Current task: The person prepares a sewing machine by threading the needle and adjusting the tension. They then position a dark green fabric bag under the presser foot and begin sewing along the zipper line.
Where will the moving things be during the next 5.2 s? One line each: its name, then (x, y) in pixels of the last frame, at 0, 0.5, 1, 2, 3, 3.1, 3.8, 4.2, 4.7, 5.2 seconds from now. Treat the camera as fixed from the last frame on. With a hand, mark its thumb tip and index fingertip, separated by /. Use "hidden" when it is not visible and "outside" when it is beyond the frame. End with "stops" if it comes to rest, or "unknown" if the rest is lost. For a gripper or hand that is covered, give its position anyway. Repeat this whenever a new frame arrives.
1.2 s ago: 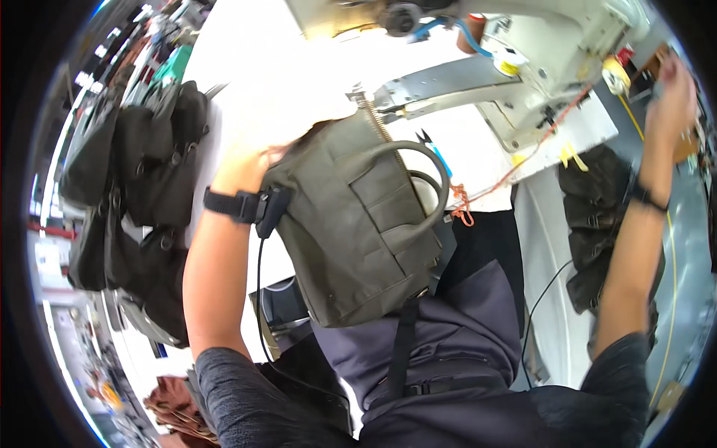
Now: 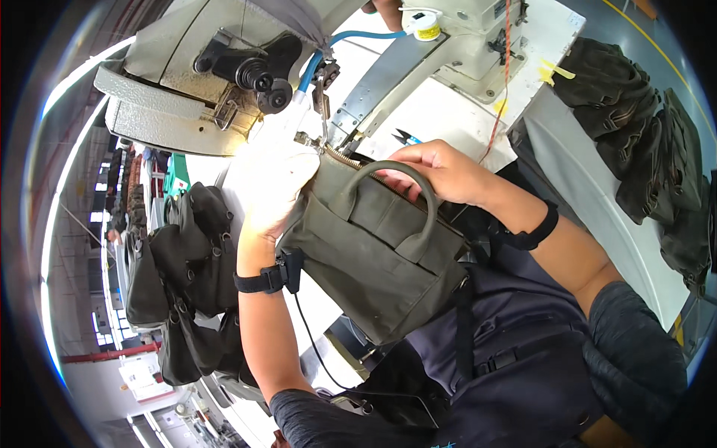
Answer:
left hand: (309, 165)/(312, 162) (315, 175)/(315, 170) (318, 171)/(316, 177) (319, 169)/(321, 170) (307, 175)/(313, 174) (309, 175)/(314, 173) (321, 172)/(324, 169) (322, 168)/(325, 161) (326, 172)/(327, 162) (333, 165)/(328, 163)
right hand: (392, 171)/(379, 173) (353, 177)/(344, 177) (348, 173)/(341, 169) (345, 177)/(349, 177) (358, 190)/(354, 187) (355, 187)/(354, 189) (348, 173)/(348, 182) (346, 168)/(348, 177) (351, 175)/(344, 177) (351, 174)/(344, 175)

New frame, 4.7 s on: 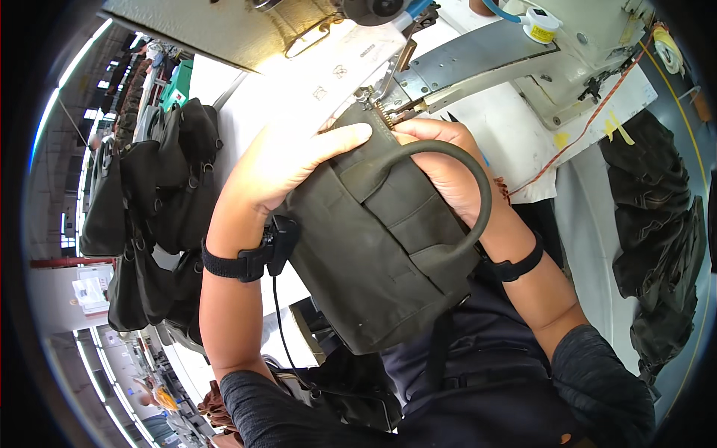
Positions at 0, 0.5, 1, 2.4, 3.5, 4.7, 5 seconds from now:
dark green fabric handbag: (375, 233) (377, 235) (377, 232) (369, 215) (359, 212) (354, 215) (362, 212)
left hand: (362, 131)/(362, 118) (376, 127)/(367, 121) (379, 134)/(358, 119) (345, 90)/(352, 70) (336, 72)/(351, 71) (331, 93)/(338, 86) (337, 122)/(331, 120)
right hand: (392, 147)/(381, 145) (392, 145)/(381, 143) (398, 144)/(388, 139) (412, 135)/(403, 136) (428, 149)/(424, 135) (423, 146)/(416, 132) (421, 147)/(416, 146)

